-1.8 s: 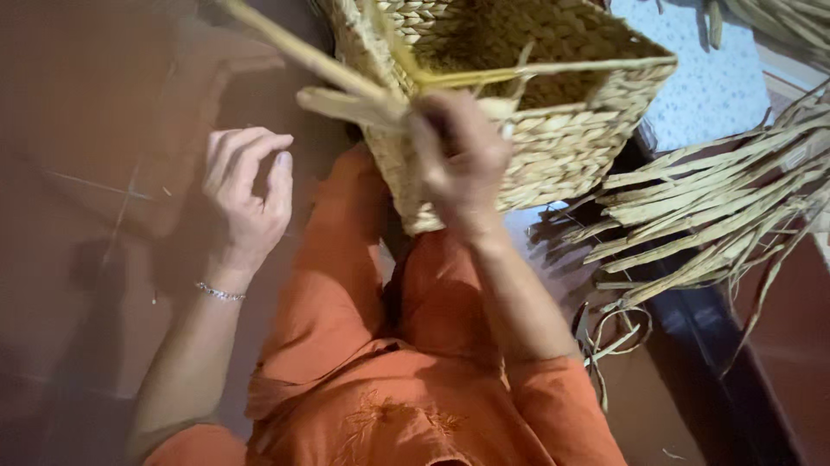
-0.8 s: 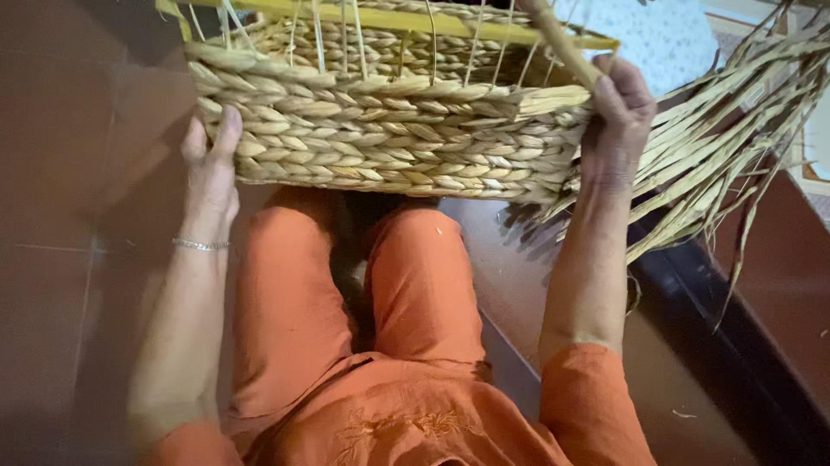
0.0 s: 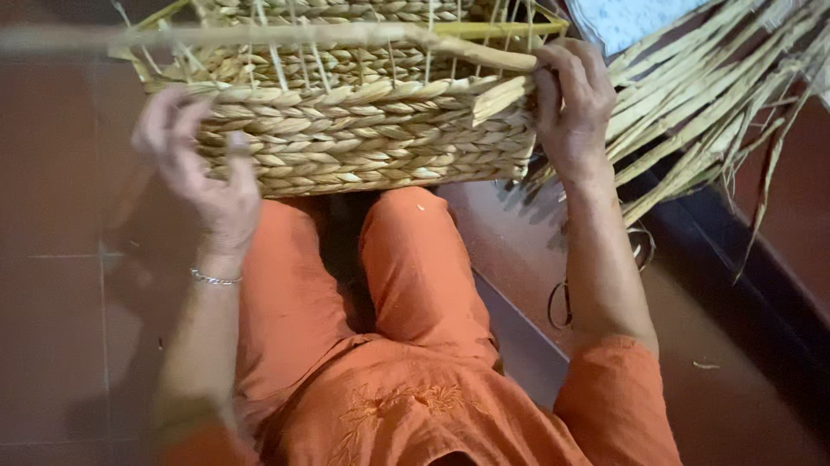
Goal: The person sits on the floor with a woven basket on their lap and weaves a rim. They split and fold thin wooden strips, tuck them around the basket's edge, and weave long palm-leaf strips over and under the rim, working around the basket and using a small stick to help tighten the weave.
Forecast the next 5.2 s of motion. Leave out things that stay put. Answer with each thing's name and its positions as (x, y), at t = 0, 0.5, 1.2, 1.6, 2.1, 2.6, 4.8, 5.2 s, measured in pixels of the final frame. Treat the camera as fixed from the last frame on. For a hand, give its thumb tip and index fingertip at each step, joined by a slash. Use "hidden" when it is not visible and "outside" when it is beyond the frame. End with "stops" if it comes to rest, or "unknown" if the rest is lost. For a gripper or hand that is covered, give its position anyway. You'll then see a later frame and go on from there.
woven basket with yellow frame: (357, 91) (340, 95) (347, 94) (340, 91) (339, 96) (337, 97) (379, 139) (355, 136)
black metal scissors: hidden hidden hidden hidden hidden hidden (589, 310) (570, 293)
tan palm-leaf strip: (324, 35) (499, 38) (374, 41) (350, 104) (344, 109) (350, 113) (371, 129) (440, 171)
left hand: (229, 122)/(207, 90) (444, 115)/(454, 103) (529, 109)/(544, 91) (424, 109)/(415, 93) (422, 111)/(423, 88) (477, 144)/(473, 140) (322, 136)/(341, 117) (421, 214)/(432, 186)
right hand: (543, 65)/(542, 48) (545, 68)/(546, 60) (536, 61)/(538, 57) (518, 86)/(522, 77) (538, 55)/(573, 26) (521, 78)/(514, 68) (539, 264)/(548, 255) (571, 298)/(584, 287)

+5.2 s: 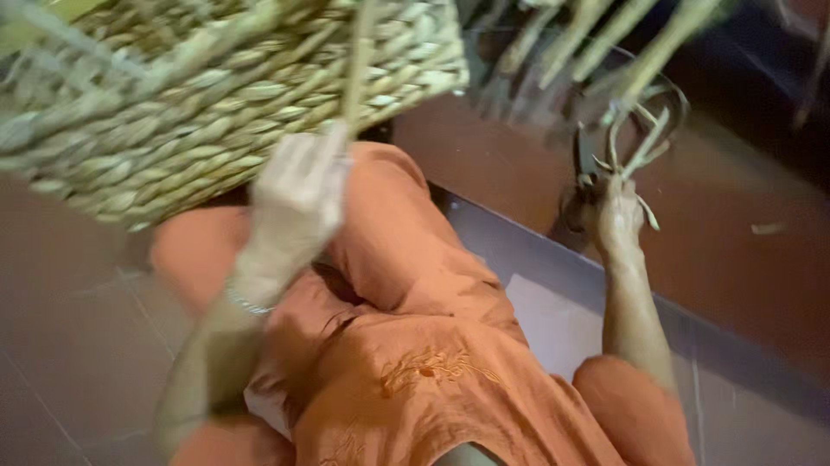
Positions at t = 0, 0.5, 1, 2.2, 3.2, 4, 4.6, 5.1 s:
woven basket with yellow frame: (220, 84) (200, 65) (200, 65) (197, 61) (245, 18) (212, 11) (173, 10) (145, 8)
black metal scissors: (582, 181) (592, 177) (444, 155) (401, 97) (417, 86) (266, 120) (273, 115) (221, 86)
tan palm-leaf strip: (354, 91) (350, 123) stops
left hand: (342, 157)/(338, 119) (415, 160)/(394, 130) (310, 53)/(298, 51) (325, 65)/(315, 64) outside (140, 24)/(146, 10) (103, 35)/(99, 35) (107, 77)/(91, 81)
right hand: (589, 185)/(603, 168) (580, 184)/(609, 162) (479, 152)/(407, 134) (404, 104)/(410, 115) (413, 103)/(414, 56) (287, 155)/(272, 67) (283, 140)/(283, 93) (218, 89)/(273, 107)

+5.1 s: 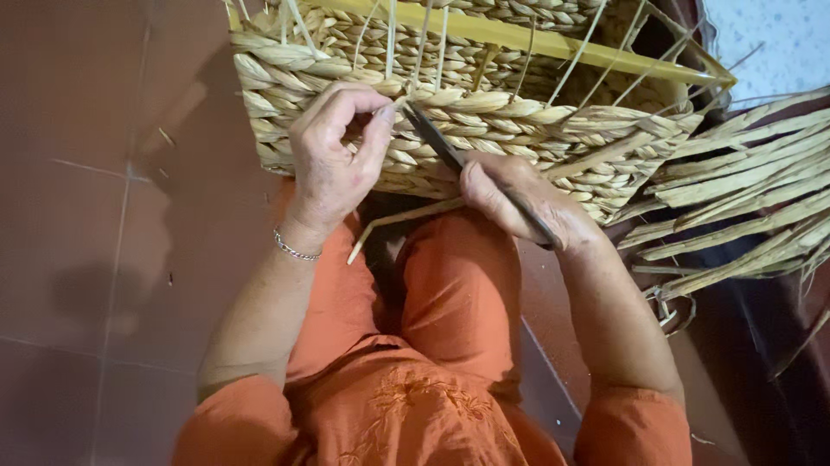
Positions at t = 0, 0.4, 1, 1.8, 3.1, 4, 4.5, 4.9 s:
woven basket with yellow frame: (467, 97) (461, 91) (458, 91) (463, 112) (463, 127) (526, 142) (484, 125) (493, 125)
black metal scissors: (477, 173) (463, 168) (521, 189) (587, 273) (554, 280) stops
tan palm-leaf strip: (454, 205) (454, 205) (454, 205) (454, 205) (454, 205) (454, 205) (454, 205) (534, 186)
long palm-leaf strip with thin tail: hidden hidden hidden hidden (721, 240) (361, 297) (414, 197) (423, 194)
left hand: (387, 107)/(379, 106) (390, 110)/(384, 110) (316, 95)/(318, 82) (410, 90)/(404, 93) (353, 101)/(345, 109) (531, 269)/(550, 265) (558, 173)/(562, 165) (605, 154)/(618, 139)
right hand: (466, 170)/(465, 187) (470, 137)/(432, 179) (580, 180)/(469, 169) (557, 273)/(574, 236) (698, 236)/(683, 234) (520, 241)/(532, 220) (645, 146)/(681, 123) (631, 161)/(656, 163)

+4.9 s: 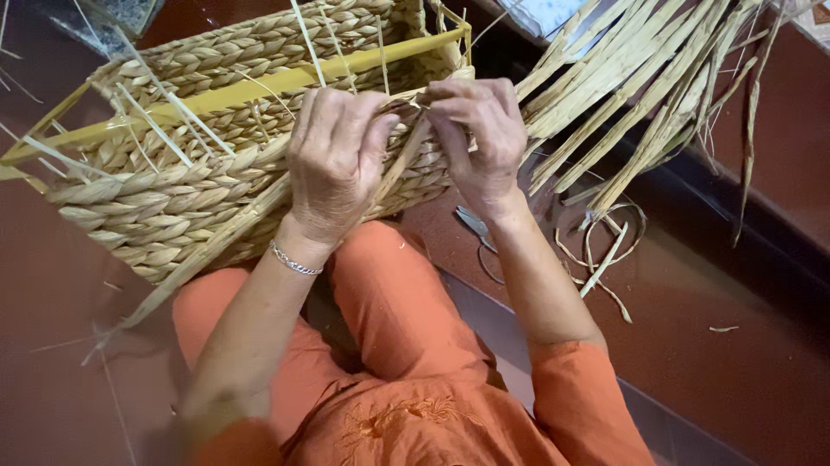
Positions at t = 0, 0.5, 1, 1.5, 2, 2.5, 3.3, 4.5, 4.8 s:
woven basket with yellow frame: (253, 142) (256, 141) (252, 143) (249, 140) (246, 140) (254, 136) (249, 136) (283, 143) (284, 141)
tan palm-leaf strip: (396, 168) (417, 136) (404, 150) (204, 171) (193, 48) (218, 92) (258, 181) (256, 143) (256, 141)
long palm-leaf strip with thin tail: (240, 227) (241, 222) (245, 227) (215, 247) (237, 241) (241, 256) (201, 277) (267, 244) (267, 244)
left hand: (389, 117)/(380, 101) (422, 110)/(404, 109) (405, 190)/(380, 156) (303, 116)/(317, 107) (370, 76)/(364, 31) (386, 132)/(386, 125) (309, 166)/(309, 166) (178, 197)/(172, 201) (175, 200)/(163, 196)
right hand: (427, 111)/(436, 103) (435, 106)/(440, 108) (422, 72)/(437, 33) (416, 101)/(401, 79) (415, 92)/(408, 75) (401, 74)/(397, 68) (392, 76)/(401, 82) (545, 125)/(554, 145) (572, 128)/(568, 133)

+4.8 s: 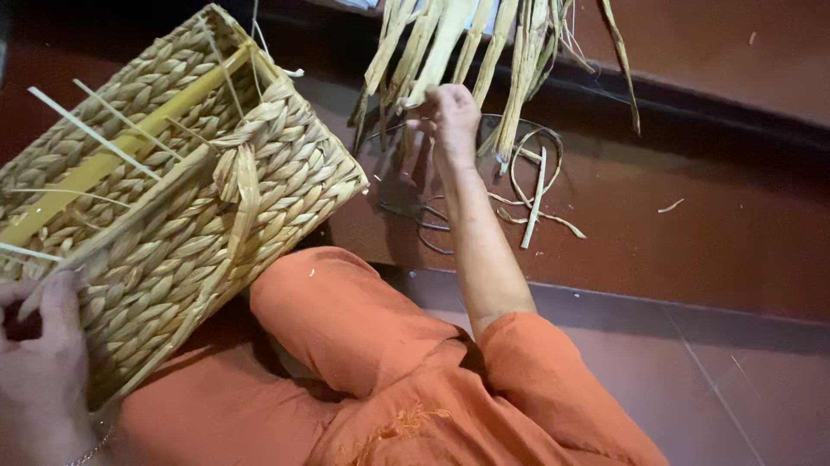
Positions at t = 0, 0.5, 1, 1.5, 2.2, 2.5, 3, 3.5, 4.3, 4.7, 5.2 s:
woven basket with yellow frame: (162, 201) (129, 197) (129, 197) (129, 197) (110, 209) (110, 213) (108, 214) (117, 210) (114, 203) (108, 202) (107, 212)
tan palm-leaf strip: (130, 214) (70, 232) (70, 232) (70, 232) (41, 277) (50, 259) (55, 252) (34, 271) (83, 272) (53, 280) (91, 306)
long palm-leaf strip with thin tail: (201, 304) (201, 304) (201, 304) (201, 304) (201, 304) (201, 304) (201, 304) (201, 304) (133, 256) (143, 279) (158, 339)
wide pale palm-leaf strip: (441, 45) (374, 17) (52, 432) outside (38, 317) (41, 307) (44, 305) (42, 291) (52, 264) (10, 216) outside
left hand: (65, 307)/(54, 307) (130, 306)/(129, 300) (249, 287)/(208, 260) outside (176, 180)/(137, 161) (206, 140)/(176, 125) (212, 138)/(193, 125) (212, 126)/(209, 130) (113, 212)/(98, 217) (192, 200)/(183, 174) (159, 139)/(181, 147)
right hand: (429, 73)/(429, 79) (367, 67)/(361, 31) (256, 251)/(221, 250) (279, 161)/(278, 157) (221, 113)/(199, 103) (237, 131)/(227, 123) (239, 137)/(232, 129) (223, 109)/(214, 102) (238, 142)/(193, 126) (217, 120)/(186, 107) (203, 116)/(168, 100)

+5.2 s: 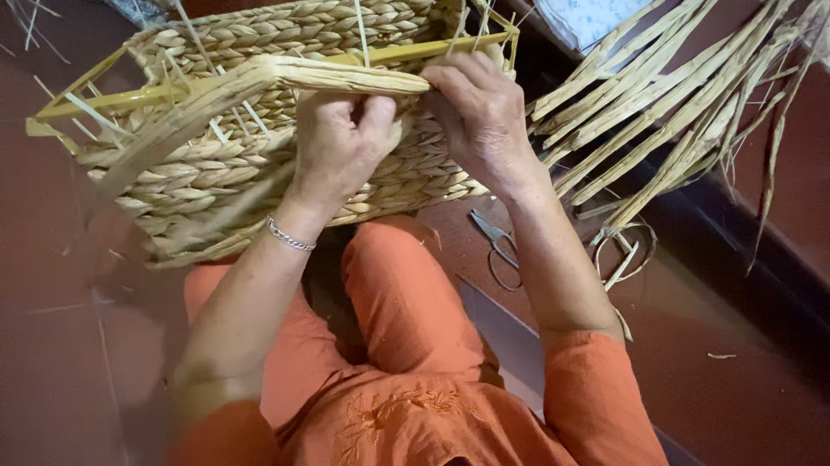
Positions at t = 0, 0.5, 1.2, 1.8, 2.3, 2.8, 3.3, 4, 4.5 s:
woven basket with yellow frame: (285, 123) (286, 119) (290, 122) (287, 125) (292, 121) (292, 116) (299, 112) (296, 120) (302, 121)
tan palm-leaf strip: (253, 201) (395, 170) (331, 213) (325, 200) (296, 173) (275, 153) (221, 179) (291, 185) (335, 189)
long palm-leaf strip with thin tail: (240, 243) (234, 250) (337, 219) (252, 244) (302, 186) (275, 162) (202, 76) (228, 249) (291, 227)
wide pale palm-leaf strip: (233, 84) (229, 112) (259, 172) (204, 157) (229, 169) (227, 159) (168, 79) (172, 88) (188, 133)
left hand: (384, 95)/(392, 109) (401, 132)/(406, 123) (315, 153)/(310, 150) (374, 235)/(362, 203) (294, 177)/(284, 174) (304, 175)/(278, 142) (351, 121)/(354, 109) (381, 156)/(379, 150) (288, 130)/(285, 110)
right hand: (430, 96)/(424, 73) (402, 100)/(404, 88) (402, 83)/(419, 96) (389, 75)/(410, 75) (412, 122)/(392, 96) (392, 129)/(386, 106) (413, 108)/(396, 88) (382, 99)/(387, 87) (368, 93)/(388, 106)

